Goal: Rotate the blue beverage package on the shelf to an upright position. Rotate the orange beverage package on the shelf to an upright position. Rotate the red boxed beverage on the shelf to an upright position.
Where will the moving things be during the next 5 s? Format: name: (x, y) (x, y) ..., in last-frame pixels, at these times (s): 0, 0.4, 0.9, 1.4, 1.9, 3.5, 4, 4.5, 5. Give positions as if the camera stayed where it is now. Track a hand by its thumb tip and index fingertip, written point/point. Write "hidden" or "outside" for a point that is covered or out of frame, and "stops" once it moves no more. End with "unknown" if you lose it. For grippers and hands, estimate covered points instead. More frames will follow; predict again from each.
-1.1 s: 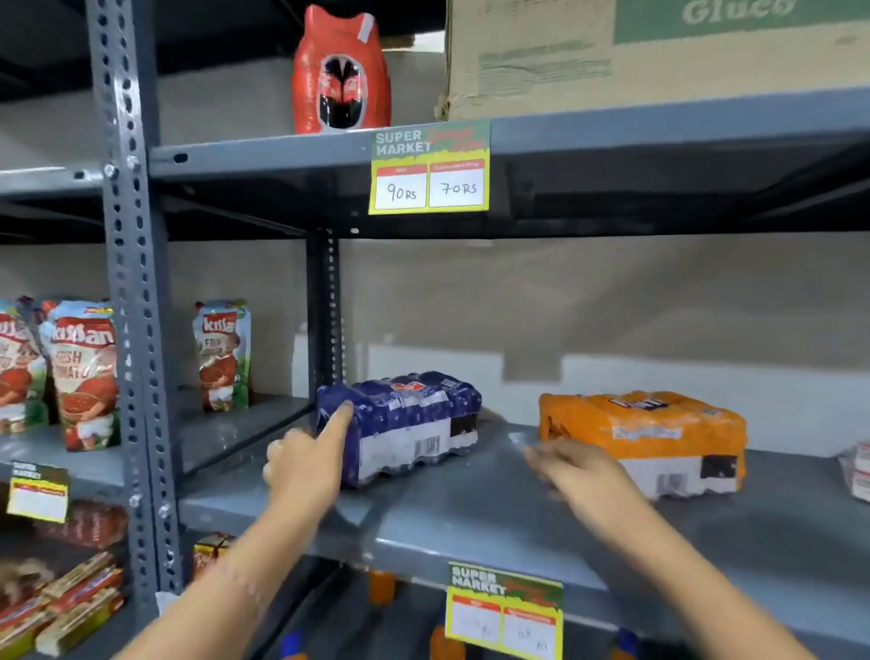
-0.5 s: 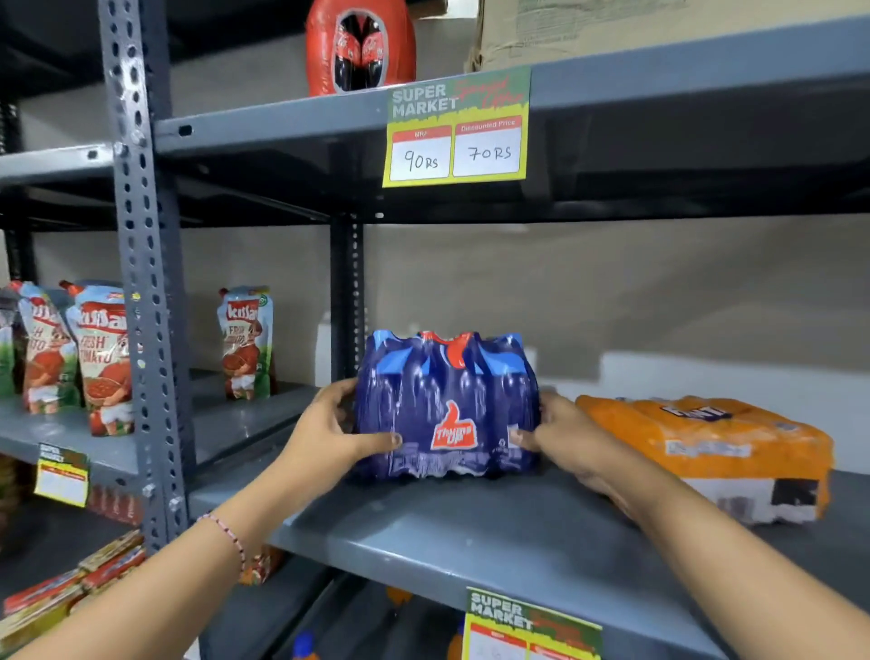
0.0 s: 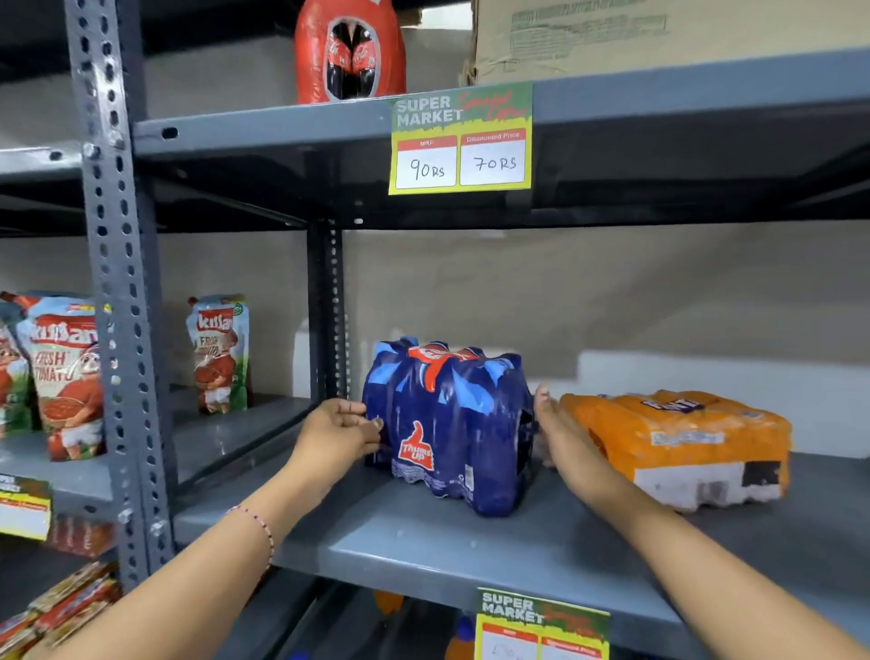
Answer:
blue Thums Up bottle pack: (447, 425) (442, 427) (449, 409) (446, 453) (389, 443) stops
orange Fanta bottle pack: (677, 446) (677, 446) (677, 446) (677, 446) (683, 452) (708, 454) (755, 494) stops
left hand: (380, 430)/(365, 415) (412, 473)/(410, 414) (399, 406)/(390, 404) (366, 464)/(359, 443) (658, 433)/(665, 411) (653, 441)/(623, 447) (714, 505)/(646, 443) outside outside
right hand: (538, 387)/(506, 411) (536, 393)/(511, 422) (493, 445)/(512, 417) (502, 530)/(533, 475) (693, 388)/(708, 415) (838, 466)/(839, 454) outside outside outside

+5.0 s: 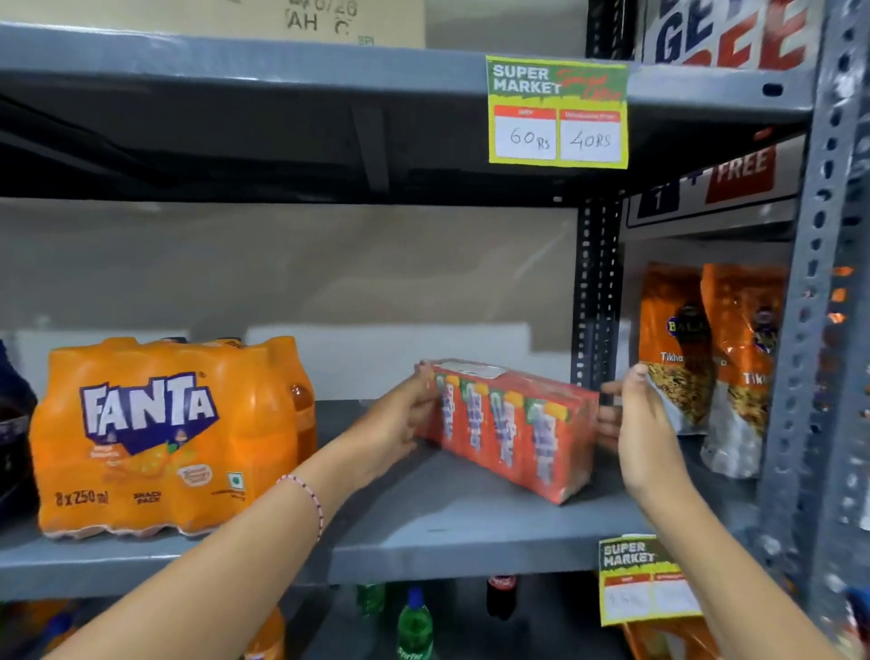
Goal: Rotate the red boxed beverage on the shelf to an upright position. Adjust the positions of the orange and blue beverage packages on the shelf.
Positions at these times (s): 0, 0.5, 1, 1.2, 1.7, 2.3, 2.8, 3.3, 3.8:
blue Thums Up bottle pack: (14, 429) (14, 429) (14, 429) (14, 429) (14, 429) (14, 429) (14, 429) (14, 429) (38, 433)
orange Fanta bottle pack: (173, 437) (173, 437) (173, 437) (173, 437) (173, 437) (173, 437) (263, 432) (272, 430) (272, 430)
red Maaza carton pack: (506, 426) (480, 429) (484, 420) (484, 443) (532, 446) (583, 448) stops
left hand: (427, 366)/(444, 391) (424, 379)/(409, 373) (392, 368)/(413, 371) (377, 386)/(403, 387) (432, 400)/(457, 391) (63, 414)/(32, 399) (176, 454)/(174, 429) outside outside
right hand: (640, 361)/(592, 385) (543, 362)/(529, 377) (582, 378)/(549, 403) (597, 391)/(565, 415) (656, 390)/(619, 409) (261, 505)/(303, 450) (310, 491)/(355, 460) (139, 502)/(195, 415) outside/(16, 460)

